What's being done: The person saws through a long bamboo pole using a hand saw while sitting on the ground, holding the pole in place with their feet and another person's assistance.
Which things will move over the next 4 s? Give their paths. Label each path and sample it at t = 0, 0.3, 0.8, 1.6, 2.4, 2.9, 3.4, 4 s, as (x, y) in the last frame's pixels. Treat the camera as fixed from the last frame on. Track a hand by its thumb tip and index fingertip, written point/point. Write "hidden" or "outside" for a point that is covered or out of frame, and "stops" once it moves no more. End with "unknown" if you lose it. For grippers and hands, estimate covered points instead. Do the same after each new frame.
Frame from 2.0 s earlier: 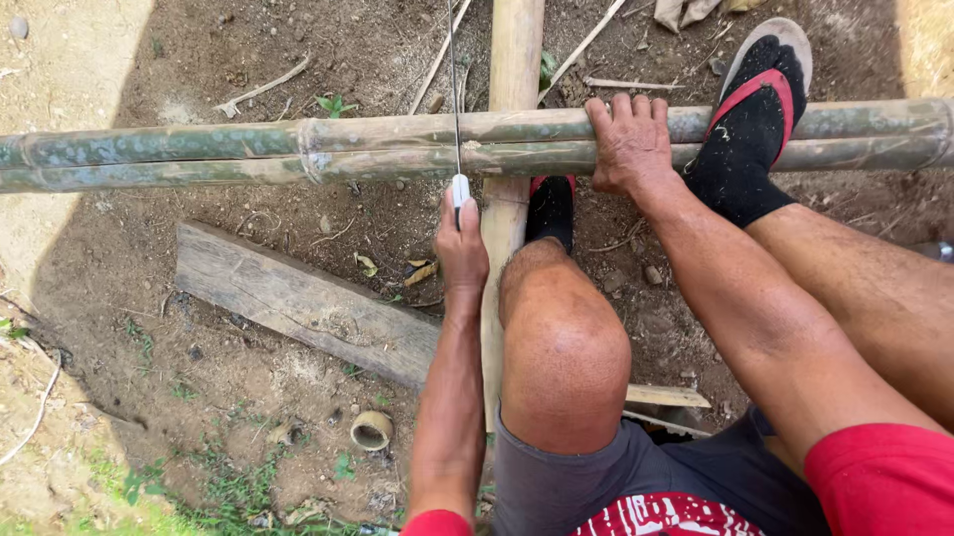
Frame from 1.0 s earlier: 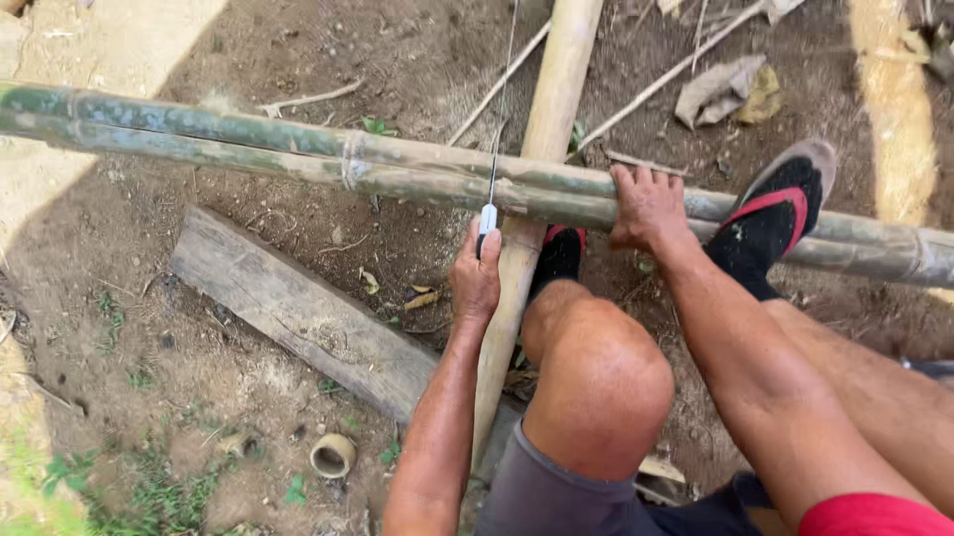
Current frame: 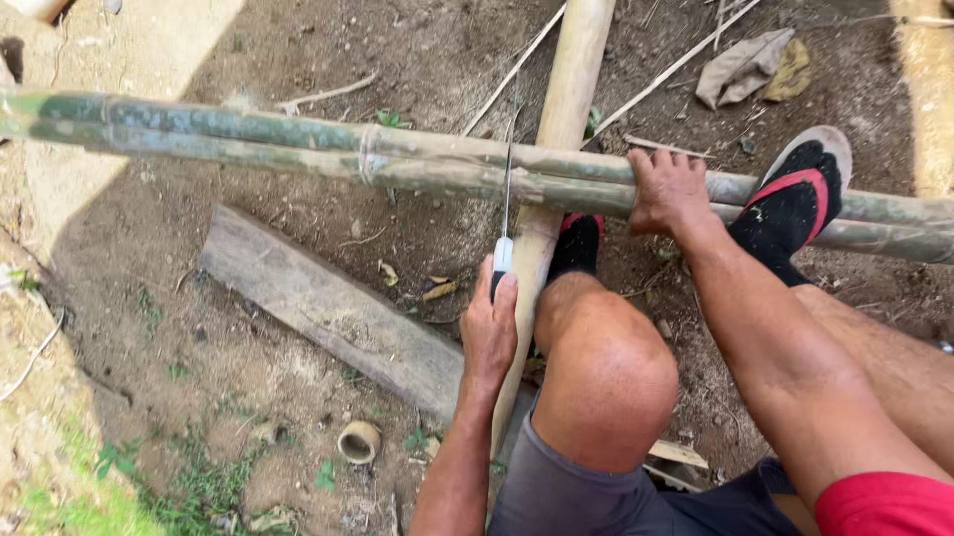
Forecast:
hand saw with black and white handle: (508, 186) (512, 212) (491, 319) (523, 142) (514, 163) (497, 291) (529, 130) (518, 142)
left hand: (508, 282)/(490, 259) (507, 307)/(487, 282) (480, 428)/(466, 394) (509, 226)/(510, 216) (504, 249)/(497, 236) (484, 385)/(473, 361) (518, 207)/(509, 194) (511, 227)/(501, 214)

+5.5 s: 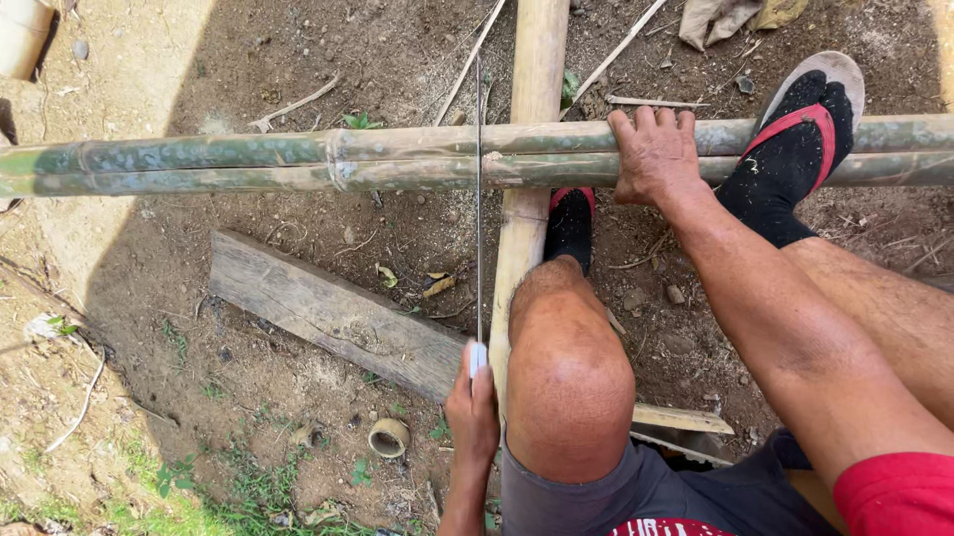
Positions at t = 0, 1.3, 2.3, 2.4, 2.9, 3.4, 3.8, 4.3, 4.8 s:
hand saw with black and white handle: (480, 268) (484, 186) (481, 297) (479, 276) (484, 210) (475, 135) (480, 116) (478, 133) (485, 148)
left hand: (480, 355)/(470, 330) (482, 286)/(475, 268) (482, 389)/(469, 363) (482, 362)/(470, 336) (482, 304)/(477, 283) (484, 215)/(476, 200) (484, 207)/(475, 192) (478, 224)/(474, 207) (494, 235)/(475, 213)
right hand: (627, 191)/(616, 120) (627, 201)/(618, 121) (628, 193)/(616, 120) (627, 190)/(616, 119) (629, 198)/(617, 121) (626, 198)/(618, 118) (626, 196)/(614, 123) (619, 198)/(607, 126) (618, 209)/(611, 123)

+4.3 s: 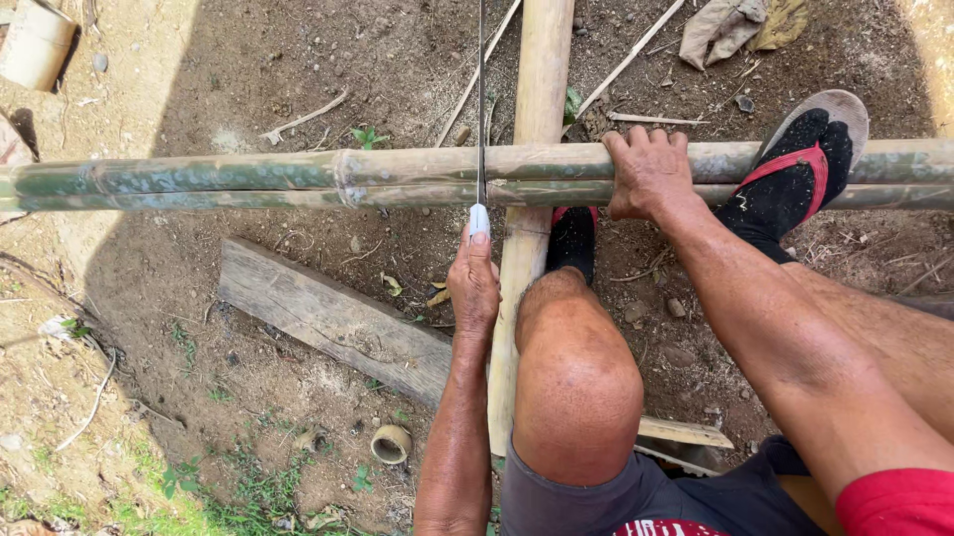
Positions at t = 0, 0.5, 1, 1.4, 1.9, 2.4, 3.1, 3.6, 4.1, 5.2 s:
hand saw with black and white handle: (481, 149) (488, 164) (481, 182) (485, 195) (494, 199) (494, 199) (494, 199) (494, 199) (477, 208) (470, 215)
left hand: (480, 236)/(477, 218) (495, 246)/(478, 224) (502, 254)/(485, 235) (507, 284)/(470, 260) (410, 371)/(398, 345) outside/(141, 510) (260, 472)/(236, 428) (506, 305)/(468, 277) (509, 280)/(478, 251) (482, 302)/(474, 280)
right hand: (619, 212)/(608, 141) (618, 222)/(612, 138) (701, 173)/(708, 98) outside (815, 308)/(801, 295) (773, 249)/(767, 232) (766, 259)/(752, 245) (680, 228)/(696, 161) unknown

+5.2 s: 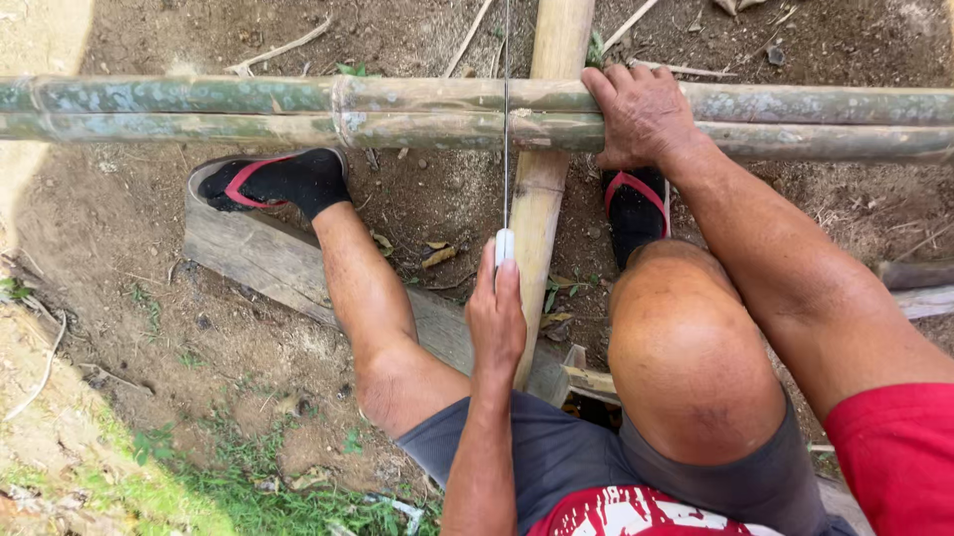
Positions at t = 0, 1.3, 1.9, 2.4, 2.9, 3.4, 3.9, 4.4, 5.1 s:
hand saw with black and white handle: (507, 164) (507, 98) (516, 147) (506, 141) (519, 199) (512, 108) (507, 297) (511, 101) (517, 92)
left hand: (504, 265)/(491, 241) (514, 202)/(495, 181) (510, 248)/(492, 226) (503, 252)/(491, 231) (505, 309)/(491, 282) (509, 195)/(495, 176) (498, 410)/(482, 378) (508, 199)/(490, 180) (513, 178)/(495, 160)

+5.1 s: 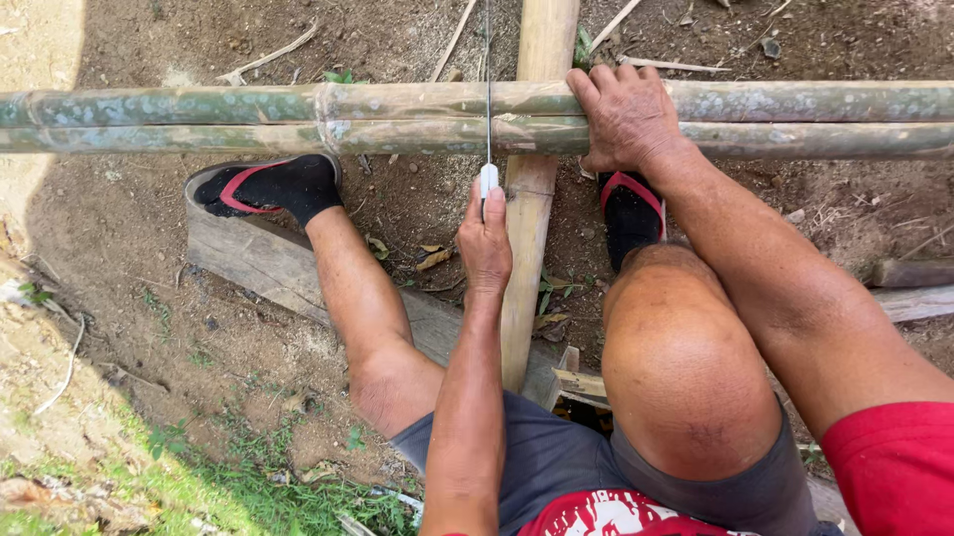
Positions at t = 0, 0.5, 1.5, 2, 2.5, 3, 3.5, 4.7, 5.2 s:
hand saw with black and white handle: (489, 107) (488, 286) (486, 193) (490, 265) (489, 128) (485, 117) (490, 210) (488, 155) (483, 286)
left hand: (496, 189)/(480, 170) (492, 400)/(477, 369) (493, 293)/(479, 265) (491, 373)/(475, 340) (497, 212)/(478, 190) (497, 205)/(485, 181) (490, 324)/(481, 298) (488, 260)/(483, 244) (485, 390)/(474, 360)
right hand: (592, 166)/(578, 75) (595, 162)/(578, 69) (592, 159)/(574, 69) (595, 156)/(579, 68) (598, 145)/(579, 59) (588, 147)/(574, 62) (590, 161)/(576, 67) stops

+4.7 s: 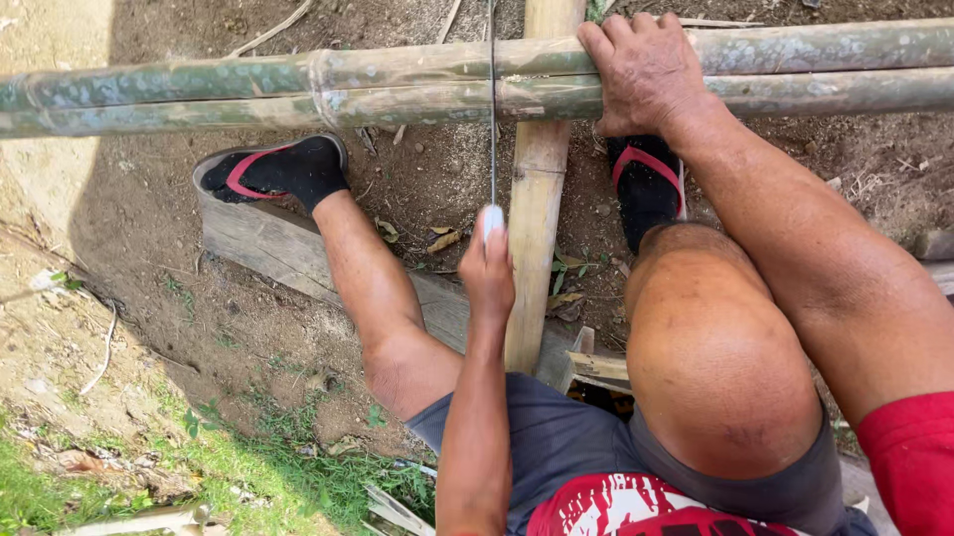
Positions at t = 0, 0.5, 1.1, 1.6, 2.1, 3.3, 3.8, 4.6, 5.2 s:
hand saw with black and white handle: (493, 137) (489, 276) (490, 122) (496, 102) (485, 272) (491, 81) (493, 267) (490, 275) (490, 235)
left hand: (494, 248)/(490, 231) (492, 383)/(482, 351) (492, 234)/(495, 219) (495, 206)/(491, 188) (487, 383)/(479, 349) (490, 168)/(499, 160) (492, 375)/(483, 344) (488, 391)/(483, 358) (489, 347)/(484, 317)

